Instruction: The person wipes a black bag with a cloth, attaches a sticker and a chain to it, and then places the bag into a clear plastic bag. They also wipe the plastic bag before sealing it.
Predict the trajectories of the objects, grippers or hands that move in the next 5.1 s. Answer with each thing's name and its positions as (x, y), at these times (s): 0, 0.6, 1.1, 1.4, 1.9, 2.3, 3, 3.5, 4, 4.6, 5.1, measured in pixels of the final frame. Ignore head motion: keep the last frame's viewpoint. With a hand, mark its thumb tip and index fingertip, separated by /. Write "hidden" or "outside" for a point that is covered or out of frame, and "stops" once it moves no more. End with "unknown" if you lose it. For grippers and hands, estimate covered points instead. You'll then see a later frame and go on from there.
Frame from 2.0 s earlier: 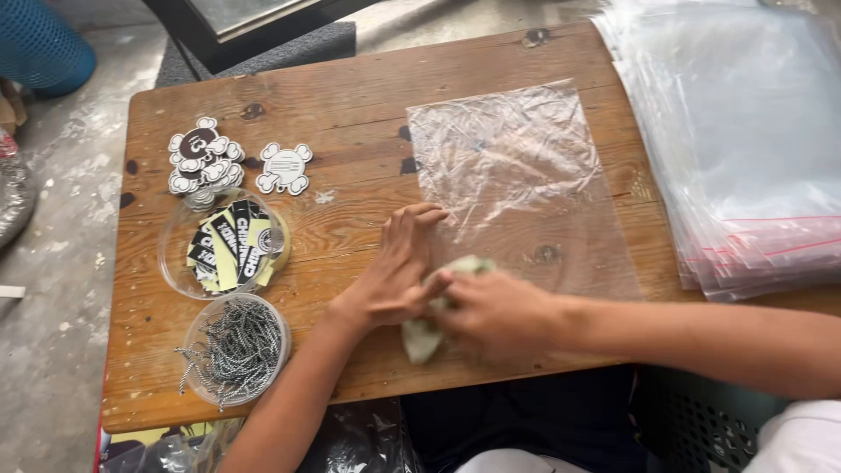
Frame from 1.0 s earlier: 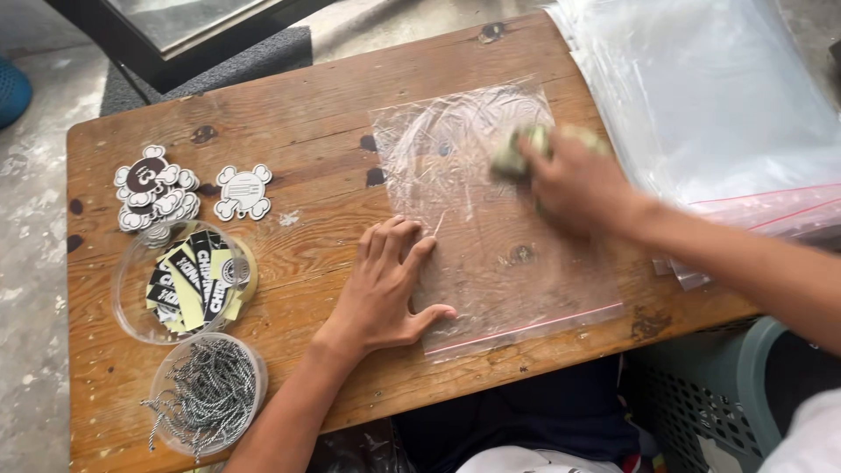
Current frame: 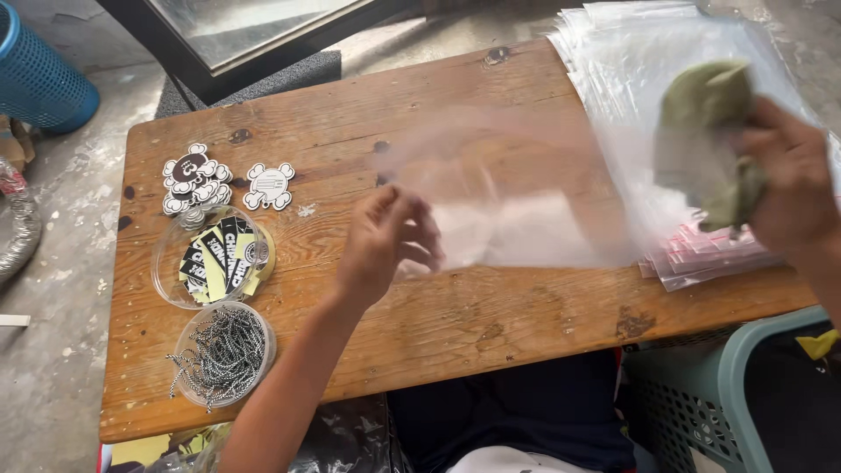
light green cloth: (707, 142) (661, 176) (451, 219) (430, 243) (409, 184) (399, 191) (485, 129) (501, 197) (550, 240) (459, 210) (403, 154)
clear plastic zip bag: (506, 194) (487, 233) (478, 221) (475, 221) (473, 220) (468, 219) (477, 226) (476, 223) stops
left hand: (418, 198)/(423, 216) (404, 164)/(401, 174) (423, 244)/(418, 210) (390, 238)/(401, 195) (436, 312)/(390, 206) (439, 312)/(393, 208) (433, 317)/(411, 227) (436, 320)/(413, 224) (435, 320)/(412, 223) (401, 260)/(404, 211) (406, 262)/(392, 209)
right hand: (727, 138)/(707, 118) (680, 163)/(652, 139) (465, 242)/(442, 211) (430, 284)/(408, 266) (401, 223)/(382, 210) (393, 230)/(379, 196) (489, 159)/(484, 138) (503, 229)/(497, 205) (544, 275)/(536, 242) (463, 250)/(446, 234) (419, 182)/(404, 163)

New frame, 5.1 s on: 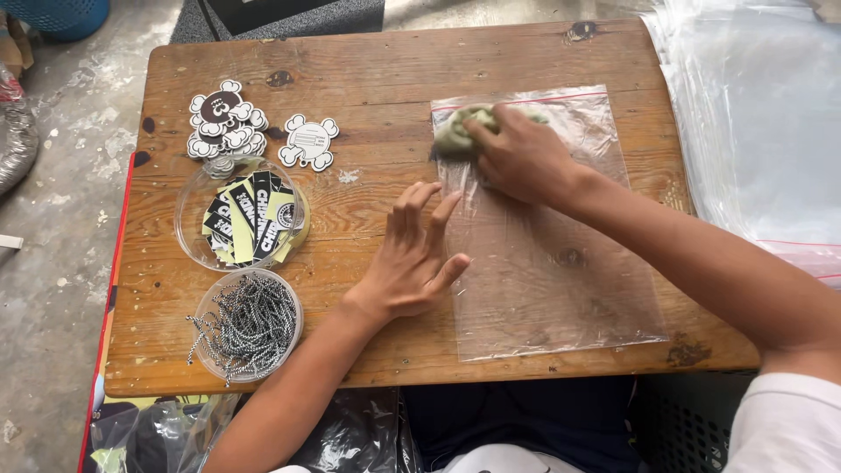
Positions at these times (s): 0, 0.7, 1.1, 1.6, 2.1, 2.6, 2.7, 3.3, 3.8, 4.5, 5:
light green cloth: (470, 130) (475, 195) (591, 109) (626, 265) (491, 254) (481, 246) (456, 300) (446, 166) (515, 254) (601, 230) (463, 163)
left hand: (466, 256)/(458, 193) (448, 272)/(463, 204) (451, 275)/(472, 221) (454, 269)/(471, 226) (456, 247)/(471, 210) (459, 253)/(465, 194) (460, 257)/(462, 191) (488, 275)/(461, 196) (477, 282)/(471, 220) (467, 246)/(469, 208) (468, 250)/(462, 189)
right hand: (482, 164)/(469, 141) (481, 221)/(457, 189) (594, 143)/(587, 107) (606, 299)/(610, 271) (507, 288)/(484, 247) (483, 290)/(456, 268) (472, 320)/(440, 304) (459, 200)/(432, 172) (521, 281)/(505, 254) (590, 260)/(578, 222) (463, 210)/(439, 184)

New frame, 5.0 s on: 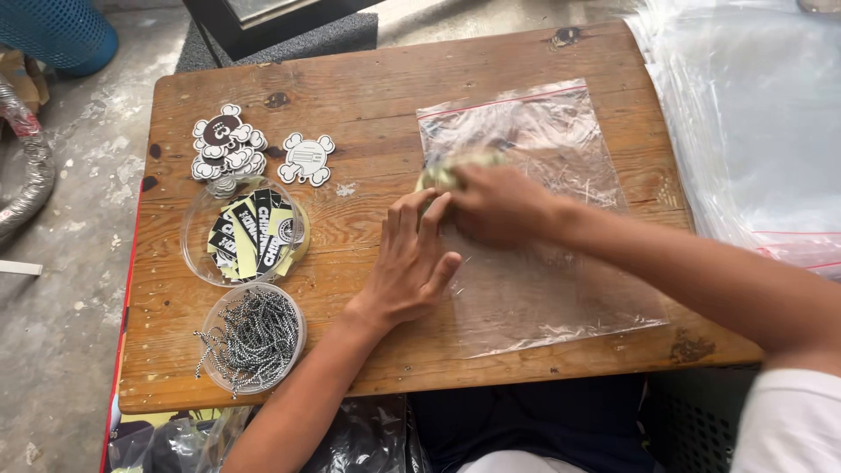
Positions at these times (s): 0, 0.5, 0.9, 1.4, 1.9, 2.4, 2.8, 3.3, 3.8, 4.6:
light green cloth: (453, 172) (593, 164) (693, 279) (786, 173) (561, 211) (465, 367) (451, 171) (467, 154) (537, 220) (481, 322)
clear plastic zip bag: (534, 215) (529, 222) (525, 226) (549, 192) (522, 206) (541, 215) (531, 217) (533, 221) (510, 223) (530, 218)
left hand: (459, 256)/(452, 197) (464, 284)/(481, 261) (509, 271)/(505, 273) (444, 148)/(457, 163) (479, 239)/(471, 192) (463, 229)/(466, 192) (500, 313)/(467, 192) (501, 311)/(495, 212) (496, 314)/(497, 222) (465, 244)/(462, 204)
right hand: (456, 217)/(431, 193) (600, 192)/(595, 149) (746, 309)/(712, 287) outside (585, 237)/(564, 205) (494, 377)/(458, 350) (442, 212)/(427, 193) (476, 156)/(489, 161) (555, 246)/(543, 215) (499, 351)/(477, 320)

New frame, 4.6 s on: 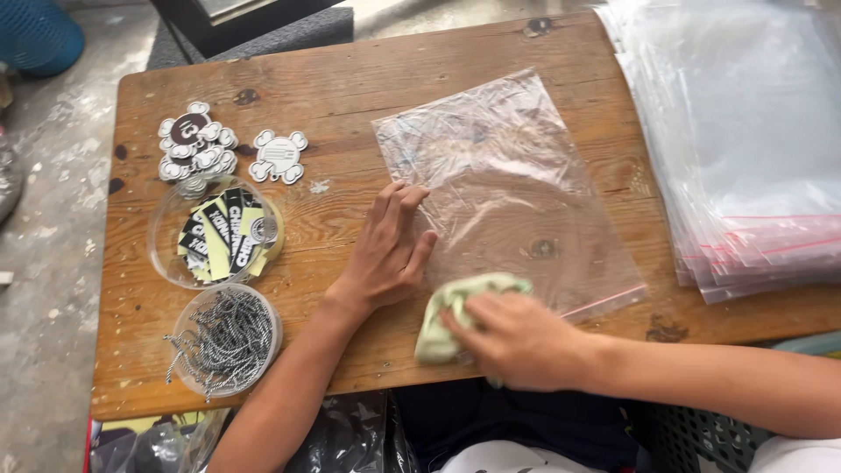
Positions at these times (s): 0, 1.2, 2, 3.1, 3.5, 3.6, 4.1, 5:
light green cloth: (460, 313) (699, 188) (760, 133) stops
clear plastic zip bag: (506, 208) (505, 207) (494, 190) (488, 167) stops
black pouch with skull tag: hidden outside outside outside outside outside outside (647, 321)
left hand: (435, 236)/(431, 195) (515, 333)/(503, 317) (525, 322)/(501, 304) outside/(833, 435) (690, 377)/(678, 358) (694, 377)/(682, 355) outside (557, 232)/(535, 201)
right hand: (473, 342)/(451, 311) (747, 224)/(739, 175) (615, 263)/(617, 262) outside outside outside outside (679, 260)/(655, 246)

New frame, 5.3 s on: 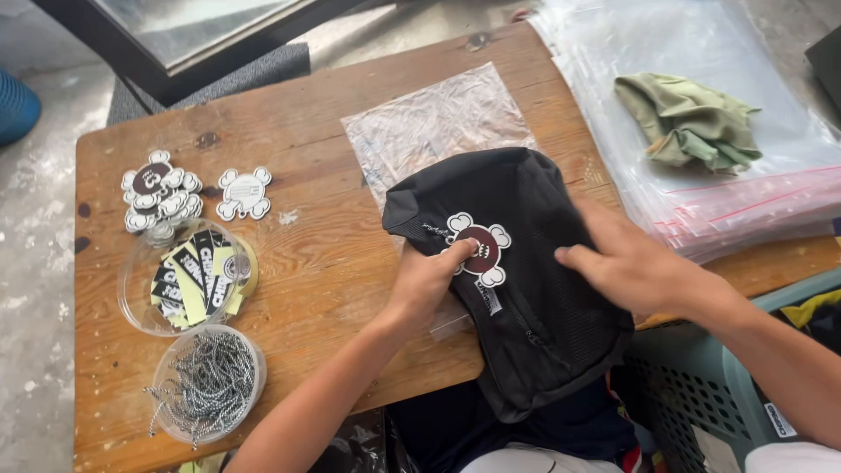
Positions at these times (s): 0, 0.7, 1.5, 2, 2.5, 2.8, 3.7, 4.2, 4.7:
clear plastic zip bag: (449, 177) (452, 195) (469, 196) (451, 195) (473, 187) (469, 190) (473, 195) (475, 190) (480, 196)
black pouch with skull tag: (519, 273) (554, 274) (608, 369) (550, 296) (511, 289) (509, 283) (499, 258) (490, 222) (485, 207)
left hand: (476, 242)/(456, 226) (497, 288)/(487, 270) (494, 281)/(488, 286) (537, 268)/(534, 266) (498, 324)/(469, 282) (490, 319)/(457, 293) (493, 399)/(468, 319) (477, 339)/(438, 327) (423, 314)/(437, 317)
right hand: (555, 253)/(536, 213) (552, 267)/(549, 215) (620, 359)/(599, 314) (535, 282)/(569, 256) (558, 315)/(589, 223) (573, 369)/(583, 282) (601, 304)/(585, 247) (576, 317)/(570, 267) (582, 285)/(574, 279)

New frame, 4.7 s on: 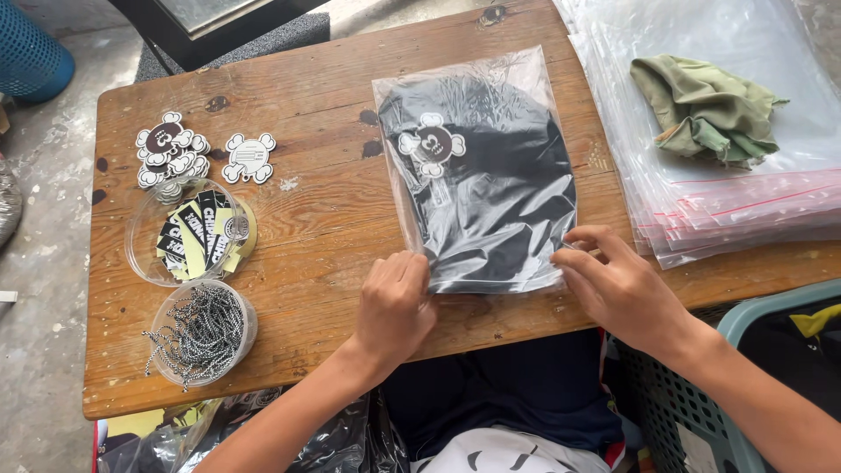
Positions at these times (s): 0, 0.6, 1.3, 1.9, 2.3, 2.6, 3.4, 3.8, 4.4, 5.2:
black rectangular logo sticker: hidden hidden (216, 217) (207, 219) (244, 150) (483, 158) (471, 194) (466, 178) stops
left hand: (408, 285)/(420, 288) (441, 322)/(418, 305) (153, 295)/(161, 283) (137, 296)/(138, 287) (263, 318)/(262, 311) (471, 329)/(467, 277) (482, 274)/(487, 266) (495, 311)/(497, 271) (482, 305)/(489, 276) (480, 300)/(483, 270)
right hand: (569, 269)/(559, 261) (541, 291)/(539, 261) (207, 227)/(187, 221) (184, 185)/(189, 203) (249, 160)/(236, 159) (502, 190)/(491, 182) (459, 263)/(457, 206) (540, 319)/(577, 322) (604, 267)/(609, 266) (604, 266)/(612, 275)

